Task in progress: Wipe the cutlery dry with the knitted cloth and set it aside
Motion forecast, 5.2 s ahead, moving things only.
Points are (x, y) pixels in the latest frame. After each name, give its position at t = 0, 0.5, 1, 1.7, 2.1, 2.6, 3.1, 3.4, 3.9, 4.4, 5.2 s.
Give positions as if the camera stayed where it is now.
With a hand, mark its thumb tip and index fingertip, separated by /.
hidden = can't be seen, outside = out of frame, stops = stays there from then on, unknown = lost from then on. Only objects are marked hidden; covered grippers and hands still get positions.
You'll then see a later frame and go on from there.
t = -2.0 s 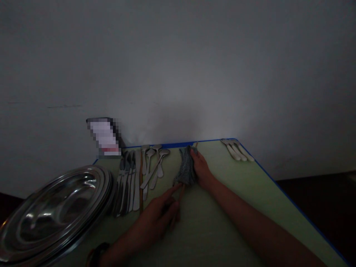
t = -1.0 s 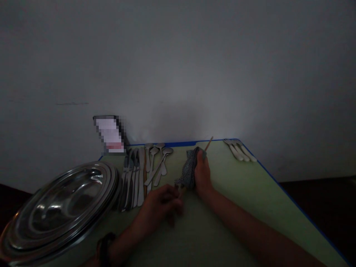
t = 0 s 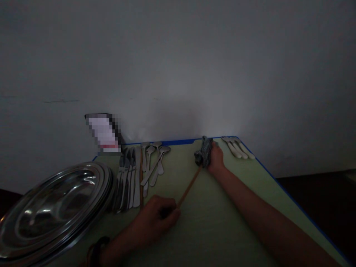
grey knitted cloth: (205, 152) (196, 159) (184, 170) (182, 171) (181, 171) (181, 171) (181, 171) (181, 171) (181, 171) (181, 171) (184, 169)
wooden chopstick: (192, 182) (189, 175) (188, 170) stops
left hand: (180, 210)/(168, 225) (177, 196)/(176, 208) (180, 198)/(177, 210) (182, 201)/(178, 213) (183, 203)/(178, 215) (182, 204)/(179, 215) (183, 203)/(177, 216) (183, 203)/(177, 216) (183, 205)/(177, 216) (183, 205)/(180, 215) (181, 206)/(176, 217)
right hand: (212, 141)/(208, 144) (206, 145)/(199, 150) (193, 152)/(186, 155) (189, 151)/(184, 155) (186, 152)/(184, 154) (186, 152)/(183, 154) (185, 152)/(183, 154) (186, 153)/(183, 155) (186, 153)/(182, 155) (185, 153)/(182, 155) (193, 148)/(187, 152)

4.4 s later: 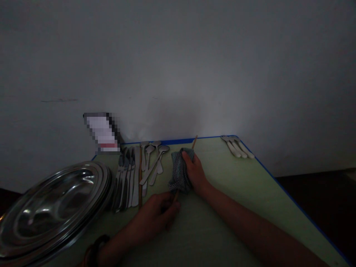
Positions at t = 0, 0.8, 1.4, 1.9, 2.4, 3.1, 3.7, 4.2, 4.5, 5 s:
grey knitted cloth: (180, 171) (183, 168) (202, 158) (193, 164) (196, 163) (201, 161) stops
wooden chopstick: (185, 171) (185, 171) (190, 178) (188, 177) (187, 172) (190, 180) stops
left hand: (181, 204)/(178, 215) (180, 205)/(174, 216) (180, 205)/(172, 218) (180, 204)/(174, 216) (180, 204)/(172, 215) (182, 209)/(174, 222) stops
right hand: (184, 152)/(181, 154) (192, 147)/(186, 151) (210, 142)/(204, 150) (202, 147)/(195, 155) unknown

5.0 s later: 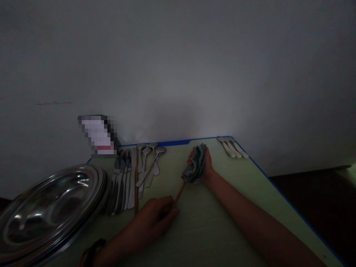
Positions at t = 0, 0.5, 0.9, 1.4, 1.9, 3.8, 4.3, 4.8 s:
grey knitted cloth: (196, 164) (196, 164) (196, 164) (195, 165) (196, 165) (188, 166) (178, 169) (200, 155)
wooden chopstick: (185, 182) (185, 182) (185, 182) (185, 182) (185, 182) (183, 182) (180, 172) (188, 176)
right hand: (202, 146)/(196, 151) (203, 145)/(196, 150) (202, 146)/(196, 151) (203, 146)/(195, 153) (202, 146)/(196, 150) (196, 145)/(190, 156) (185, 150)/(181, 155) (209, 140)/(202, 146)

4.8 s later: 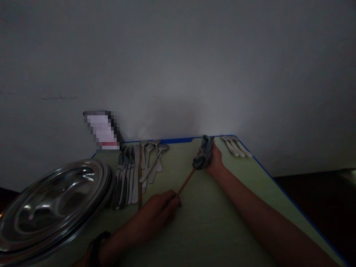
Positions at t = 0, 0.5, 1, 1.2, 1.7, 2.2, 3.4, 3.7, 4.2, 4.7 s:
grey knitted cloth: (204, 153) (202, 155) (196, 158) (196, 159) (196, 159) (195, 160) (207, 152) (202, 155) (192, 165) (201, 159)
left hand: (181, 200)/(178, 213) (175, 193)/(178, 202) (180, 198)/(179, 209) (181, 198)/(179, 210) (182, 200)/(179, 210) (182, 201)/(179, 212) (182, 201)/(179, 211) (180, 199)/(178, 209) (182, 200)/(177, 211) (182, 200)/(180, 209)
right hand: (213, 138)/(206, 144) (211, 142)/(204, 148) (206, 143)/(199, 150) (205, 143)/(198, 150) (202, 144)/(197, 150) (201, 143)/(197, 149) (215, 136)/(209, 143) (211, 144)/(204, 147) (200, 147)/(194, 153) (207, 145)/(203, 148)

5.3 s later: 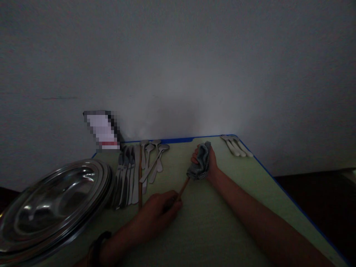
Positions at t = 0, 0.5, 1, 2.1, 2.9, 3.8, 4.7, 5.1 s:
grey knitted cloth: (200, 161) (201, 161) (201, 162) (200, 161) (200, 161) (195, 155) (193, 162) (187, 166)
right hand: (206, 143)/(203, 151) (207, 145)/(204, 151) (206, 146)/(203, 150) (205, 145)/(202, 150) (204, 145)/(201, 150) (204, 140)/(198, 144) (204, 145)/(197, 151) (196, 147)/(190, 155)

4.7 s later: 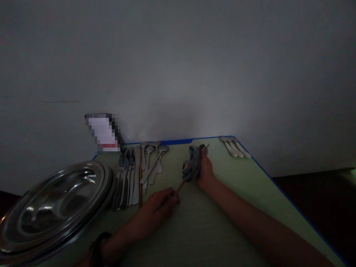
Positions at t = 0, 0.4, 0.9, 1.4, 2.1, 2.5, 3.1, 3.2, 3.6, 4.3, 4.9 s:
grey knitted cloth: (192, 163) (188, 167) (185, 172) (176, 165) (177, 163) (172, 166) (186, 159) (188, 158) (213, 142) (177, 180) (177, 180)
wooden chopstick: (189, 174) (190, 173) (190, 173) (186, 161) (185, 164) (184, 158) (189, 180) (188, 180) (196, 184) (179, 154) (224, 156)
left hand: (179, 198)/(177, 209) (183, 202)/(181, 213) (182, 206)/(177, 224) (176, 191)/(174, 209) (176, 194)/(178, 206) (175, 193)/(170, 210) (185, 207)/(184, 205) (185, 209)/(182, 213) (181, 214)/(179, 222) (174, 190)/(174, 202) (184, 204)/(179, 215)
right hand: (203, 147)/(197, 152) (196, 148)/(190, 156) (194, 154)/(188, 160) (168, 174)/(178, 159) (178, 162)/(174, 165) (177, 162)/(171, 164) unknown

